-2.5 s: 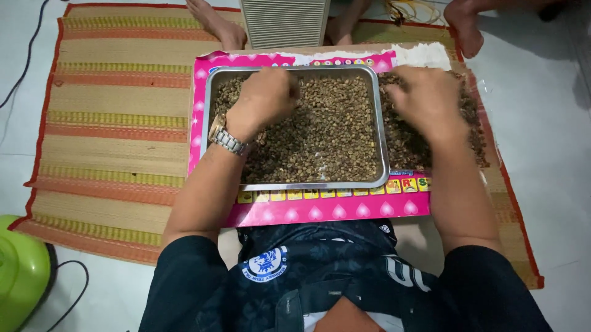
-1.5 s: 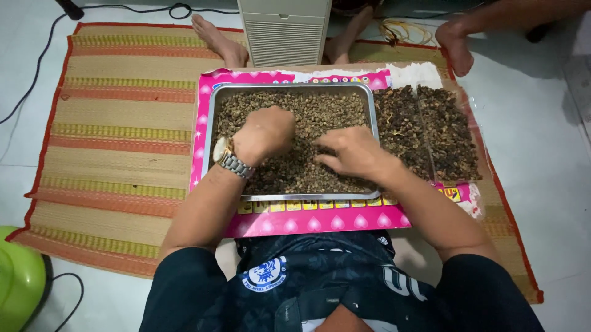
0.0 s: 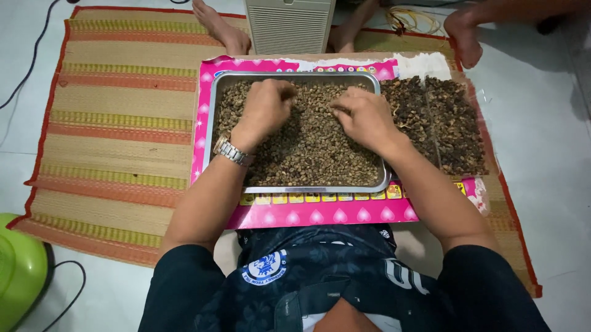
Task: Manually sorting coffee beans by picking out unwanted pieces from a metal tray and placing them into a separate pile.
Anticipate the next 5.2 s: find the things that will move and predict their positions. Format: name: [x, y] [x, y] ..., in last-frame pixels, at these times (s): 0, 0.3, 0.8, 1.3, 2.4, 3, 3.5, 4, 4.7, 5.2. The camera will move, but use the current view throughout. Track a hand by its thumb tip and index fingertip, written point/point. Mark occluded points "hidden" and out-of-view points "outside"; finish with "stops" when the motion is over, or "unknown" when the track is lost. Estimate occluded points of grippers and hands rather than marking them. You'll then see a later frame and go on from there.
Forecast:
small bunch of dark coffee bean pieces: hidden hidden hidden hidden hidden hidden [323, 85] [343, 96] hidden hidden
left hand: [292, 100]/[297, 92] [290, 127]/[291, 127] [272, 123]/[271, 126] [255, 88]/[255, 89] [266, 116]/[271, 115] [271, 93]/[276, 93] [293, 116]/[287, 108] [298, 109]/[298, 107] [307, 144]/[297, 135] [303, 144]/[298, 141]
right hand: [337, 112]/[332, 106] [333, 108]/[333, 107] [295, 89]/[294, 88] [296, 83]/[291, 81] [294, 90]/[290, 87] [310, 100]/[311, 101] [321, 71]/[319, 76] [336, 76]/[322, 72] [337, 121]/[338, 121] [319, 141]/[321, 141]

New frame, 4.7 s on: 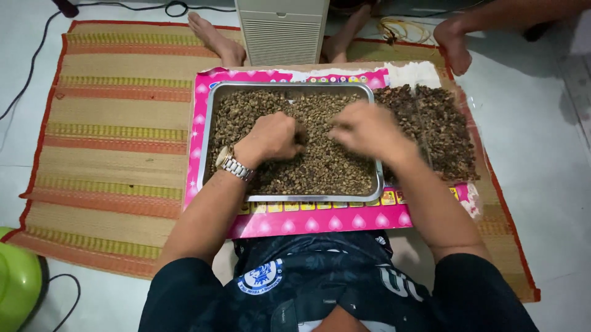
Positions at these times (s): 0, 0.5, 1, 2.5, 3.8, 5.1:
left hand: [304, 151]/[294, 143] [300, 152]/[295, 148] [303, 157]/[292, 148] [310, 141]/[299, 151] [299, 105]/[300, 103] [297, 133]/[296, 137]
right hand: [334, 128]/[335, 129] [317, 148]/[319, 148] [326, 134]/[326, 135] [321, 137]/[324, 140] [333, 111]/[327, 104] [325, 140]/[328, 137]

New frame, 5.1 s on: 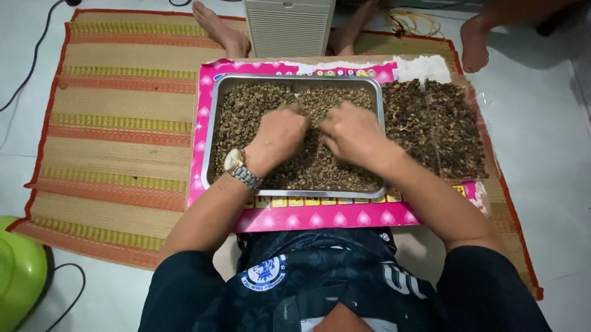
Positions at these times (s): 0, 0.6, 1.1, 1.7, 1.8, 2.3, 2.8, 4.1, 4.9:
left hand: [300, 127]/[299, 131] [300, 131]/[305, 133] [283, 127]/[283, 127] [291, 144]/[293, 139] [302, 164]/[304, 157] [299, 155]/[294, 152] [311, 127]/[319, 135] [295, 123]/[296, 119] [305, 116]/[306, 116]
right hand: [328, 134]/[331, 131] [318, 126]/[315, 120] [327, 126]/[323, 125] [325, 124]/[325, 123] [320, 146]/[320, 144] [320, 159]/[325, 154] [335, 128]/[337, 133] [325, 136]/[329, 134] [329, 118]/[323, 111]

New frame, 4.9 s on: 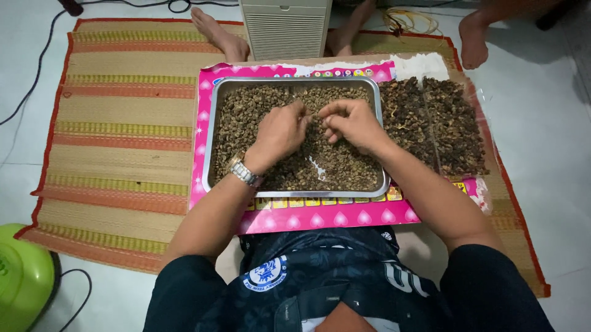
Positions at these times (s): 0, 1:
left hand: [304, 118]/[305, 117] [299, 145]/[296, 140]
right hand: [328, 119]/[322, 113] [324, 119]/[332, 123]

